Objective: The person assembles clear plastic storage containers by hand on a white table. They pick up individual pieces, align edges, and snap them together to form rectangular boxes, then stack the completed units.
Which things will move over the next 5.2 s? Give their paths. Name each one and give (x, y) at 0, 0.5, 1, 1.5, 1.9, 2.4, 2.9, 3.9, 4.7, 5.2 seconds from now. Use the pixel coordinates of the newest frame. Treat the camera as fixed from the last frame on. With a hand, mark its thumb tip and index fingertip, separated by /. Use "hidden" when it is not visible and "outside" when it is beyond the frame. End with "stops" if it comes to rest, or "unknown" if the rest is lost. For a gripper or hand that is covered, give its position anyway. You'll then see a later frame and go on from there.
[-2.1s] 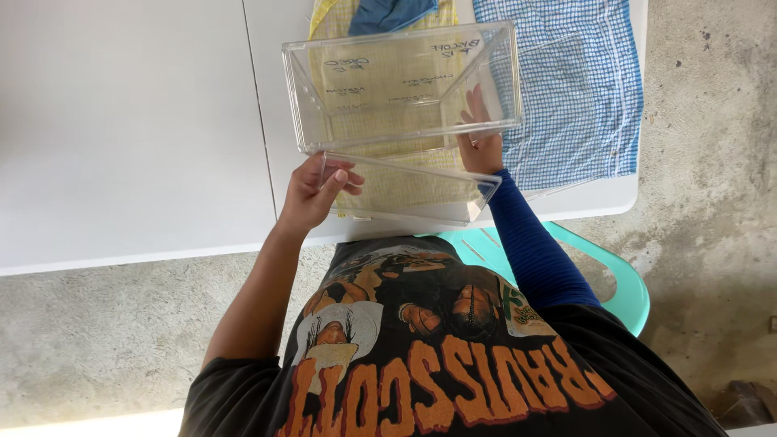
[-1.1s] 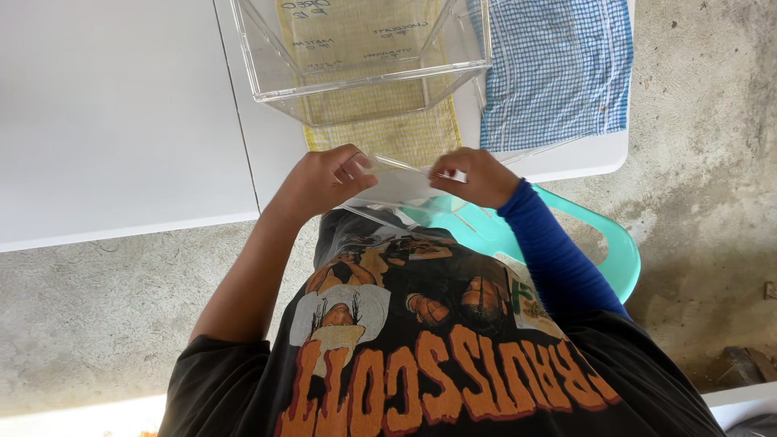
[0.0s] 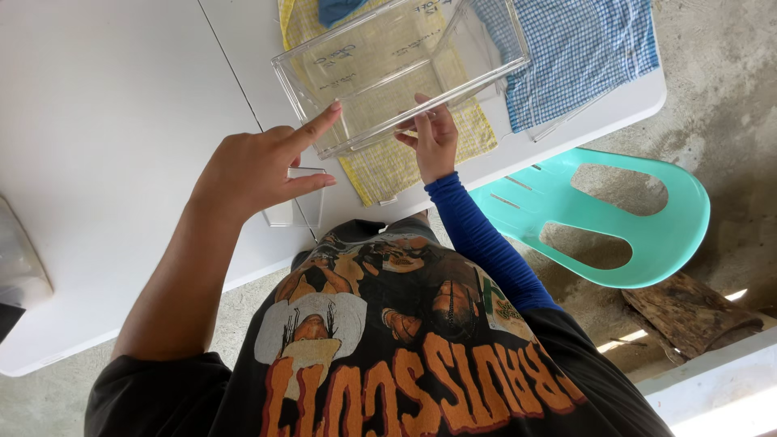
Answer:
clear acrylic display box with handwritten labels: (401, 73) (413, 64) (405, 71) (400, 72) (404, 67) (406, 72) (404, 72) (362, 80) stops
small clear acrylic shelf panel: (295, 198) (299, 203) (296, 204) (287, 208) (288, 208) (286, 211) (288, 208) (431, 180) (399, 209) (412, 134)
left hand: (334, 184)/(334, 107) (346, 182)/(346, 97) (333, 189)/(290, 69) (321, 187)/(284, 75) (328, 186)/(293, 71) (331, 187)/(295, 74) (330, 186)/(292, 75) (398, 186)/(398, 192) (368, 206)/(377, 196) (347, 188)/(339, 207)
right hand: (418, 117)/(418, 101) (425, 85)/(416, 73) (420, 91)/(408, 82) (403, 102)/(387, 98) (339, 116)/(333, 115) (346, 113)/(341, 119) (335, 127)/(327, 133) (482, 174)/(476, 166) (428, 190)/(414, 188) (411, 153)/(408, 145)

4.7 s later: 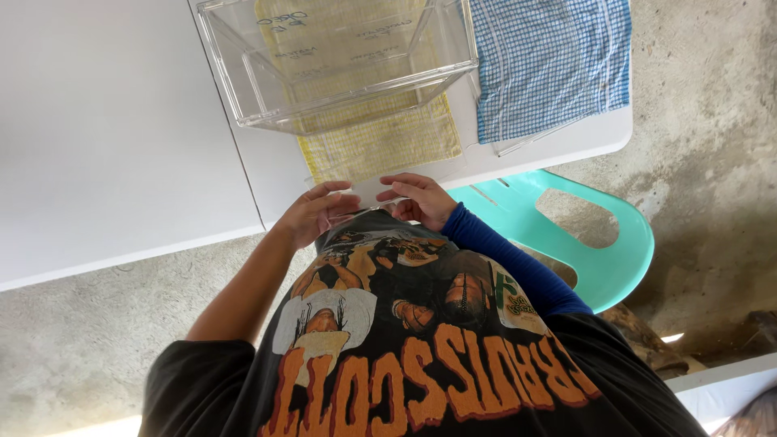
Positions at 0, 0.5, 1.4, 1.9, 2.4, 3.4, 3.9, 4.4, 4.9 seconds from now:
clear acrylic display box with handwritten labels: (340, 58) (340, 58) (397, 33) (393, 32) (390, 35) (388, 42) stops
small clear acrylic shelf panel: (368, 202) (391, 126) (389, 84) (387, 74) (384, 74) (385, 58) (380, 59) (386, 49) (375, 39)
left hand: (336, 195)/(347, 186) (317, 173)/(306, 192) (345, 72)/outside (338, 68)/outside (335, 80)/outside (337, 91)/(316, 10) (331, 94)/(309, 15) (333, 93)/(311, 14) (332, 95)/outside
right hand: (399, 186)/(385, 182) (386, 147)/(383, 140) (385, 77)/(375, 75) (389, 88)/(382, 95) (435, 68)/(423, 79) (374, 80)/(415, 30) (372, 81)/(411, 29) (318, 103)/(305, 61) (336, 143)/(328, 131)

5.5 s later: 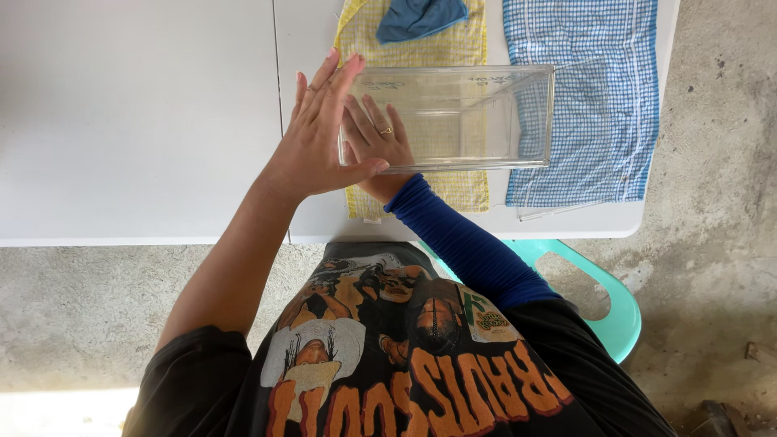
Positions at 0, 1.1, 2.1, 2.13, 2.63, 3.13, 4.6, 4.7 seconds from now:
clear acrylic display box with handwritten labels: (442, 119) (397, 118) (395, 137) (397, 137) (397, 139) (395, 138) (407, 123) (407, 123)
small clear acrylic shelf panel: (425, 131) (393, 136) (391, 152) (393, 152) (386, 155) (387, 155) (359, 140) (359, 140)
left hand: (388, 164)/(356, 62) (451, 184)/(461, 132) (457, 177)/(476, 121) (457, 177)/(476, 120) (456, 176)/(470, 119) (454, 175)/(468, 107) (402, 216)/(404, 204) (378, 214)/(377, 207)
right hand: (350, 142)/(345, 111) (556, 132)/(545, 99) (517, 123)/(525, 85) (517, 123)/(525, 85) (513, 124)/(523, 86) (513, 121)/(520, 84) (533, 180)/(533, 176) (537, 189)/(526, 200)

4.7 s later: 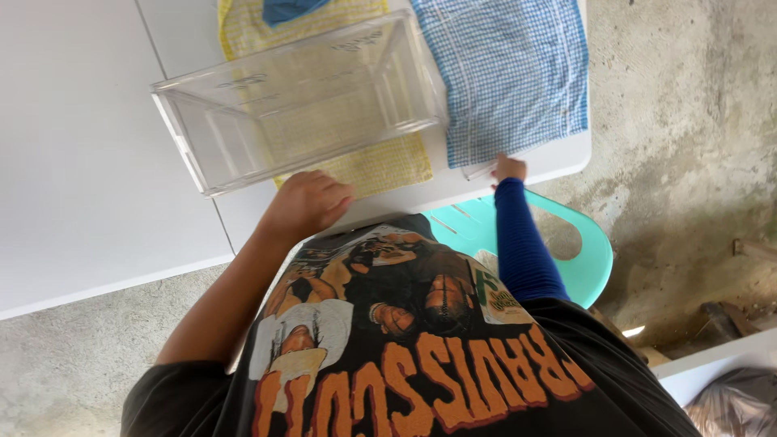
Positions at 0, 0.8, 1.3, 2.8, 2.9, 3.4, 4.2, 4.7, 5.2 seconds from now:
large clear acrylic door panel: (493, 85) (497, 73) (529, 98) (382, 212) (385, 209) (386, 192) (386, 195) (378, 195) (385, 189)
left hand: (350, 202)/(348, 195) (351, 188)/(350, 180) (430, 165)/(432, 111) (322, 194)/(294, 195) (331, 196)/(303, 197) (330, 193)/(311, 192) (328, 191)/(308, 192) (325, 186)/(303, 187) (312, 182)/(305, 192)
right hand: (498, 147)/(490, 161) (486, 125)/(480, 125) (525, 135)/(520, 125) (446, 161)/(449, 159) (446, 153)/(449, 148) (439, 144)/(439, 136) stops

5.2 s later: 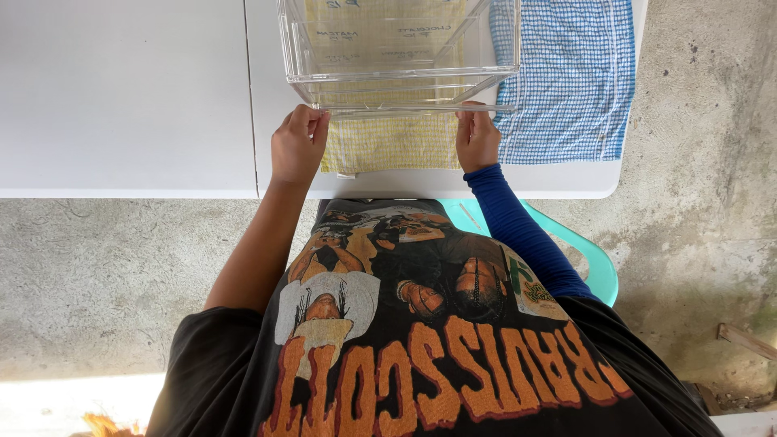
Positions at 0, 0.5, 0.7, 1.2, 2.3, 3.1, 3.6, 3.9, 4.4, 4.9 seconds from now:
clear acrylic display box with handwritten labels: (398, 40) (398, 40) (398, 40) (398, 40) (398, 40) (387, 44) (378, 35) (369, 31) (370, 31) (376, 32)
large clear acrylic door panel: (406, 112) (392, 123) (394, 125) (395, 123) (400, 150) (404, 176) (416, 158) (420, 182) (439, 165) (435, 170)
left hand: (326, 115)/(316, 123) (319, 134)/(309, 142) (309, 140)/(301, 138) (306, 132)/(297, 135) (301, 105)/(273, 80) (320, 112)/(296, 83) (302, 82)/(283, 45) (297, 51)/(280, 12) stops
right hand: (463, 112)/(463, 107) (455, 113)/(455, 104) (459, 113)/(456, 108) (459, 117)/(460, 110) (457, 153)/(460, 144) (455, 151)/(459, 152) (473, 156)/(473, 157) (471, 160)/(471, 158) (484, 159)/(487, 162) (482, 161)/(487, 164)

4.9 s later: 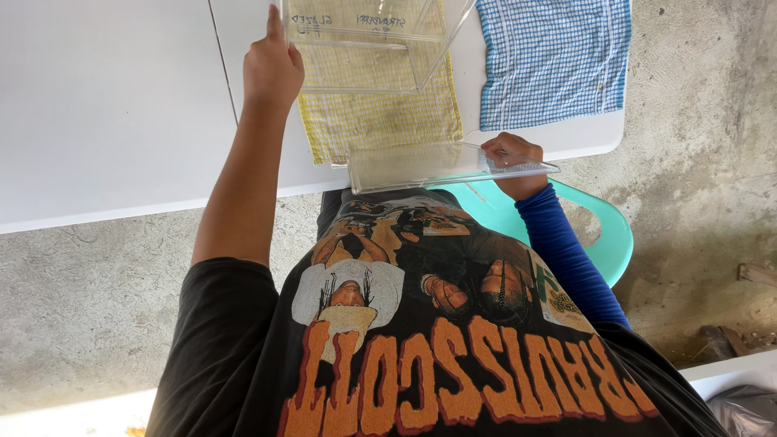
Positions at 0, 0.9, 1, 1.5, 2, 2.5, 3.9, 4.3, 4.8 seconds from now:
clear acrylic display box with handwritten labels: (369, 29) (367, 55) (369, 55) (341, 50) (341, 50) (341, 50) (378, 33) stops
large clear acrylic door panel: (439, 166) (427, 192) (422, 192) (425, 181) (546, 103) (466, 116) (393, 107) stops
left hand: (287, 49)/(268, 9) (307, 125)/(296, 122) (309, 125)/(298, 121) (338, 173)/(343, 177) (337, 172)/(342, 138) (403, 128)/(410, 117) (297, 100)/(287, 62) (294, 100)/(288, 68) (294, 101)/(287, 69)
right hand: (488, 154)/(493, 157) (471, 152)/(478, 155) (464, 150)/(471, 152) (468, 147)/(476, 148) (517, 153)/(514, 152) (485, 188)/(471, 191) (463, 118)/(457, 117) (465, 117)/(457, 112) (461, 111)/(451, 103)

